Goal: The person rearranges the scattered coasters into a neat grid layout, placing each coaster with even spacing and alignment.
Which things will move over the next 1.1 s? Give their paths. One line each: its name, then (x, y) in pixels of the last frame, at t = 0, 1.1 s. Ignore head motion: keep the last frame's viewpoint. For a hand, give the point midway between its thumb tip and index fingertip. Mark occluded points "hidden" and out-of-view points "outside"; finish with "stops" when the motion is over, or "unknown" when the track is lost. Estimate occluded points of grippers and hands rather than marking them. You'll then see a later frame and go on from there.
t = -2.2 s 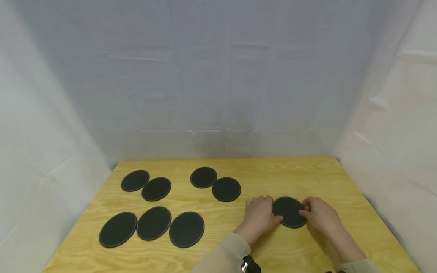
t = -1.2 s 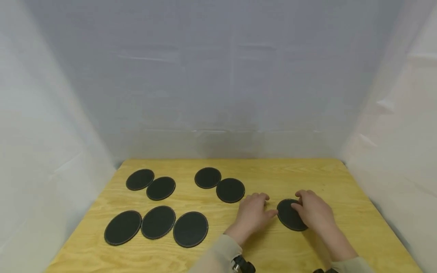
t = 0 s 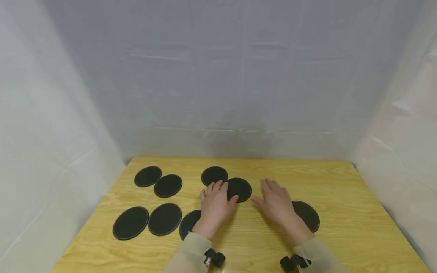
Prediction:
right hand: (250, 187) (241, 187)

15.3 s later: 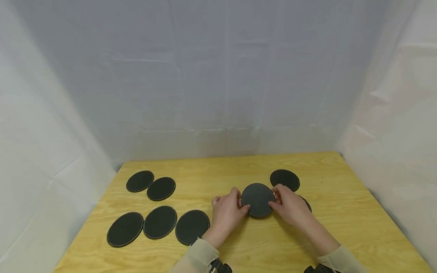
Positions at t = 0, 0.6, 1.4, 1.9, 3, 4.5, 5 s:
round black coaster: (258, 199) (259, 205) (261, 209) stops
left hand: (239, 202) (241, 205) (241, 207) (241, 208) (226, 199) (184, 218) (183, 224)
right hand: (263, 196) (265, 205) (265, 204) (265, 204) (251, 197) (208, 212) (201, 219)

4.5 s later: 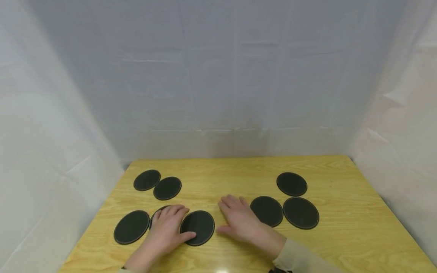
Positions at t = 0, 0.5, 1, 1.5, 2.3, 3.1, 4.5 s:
round black coaster: (197, 228) (198, 228) (200, 225) (206, 216) (207, 214) (208, 214) (208, 208)
left hand: (188, 218) (188, 224) (190, 222) (196, 213) (190, 212) (192, 216) (192, 211)
right hand: (212, 213) (206, 220) (206, 221) (212, 213) (212, 213) (215, 217) (216, 206)

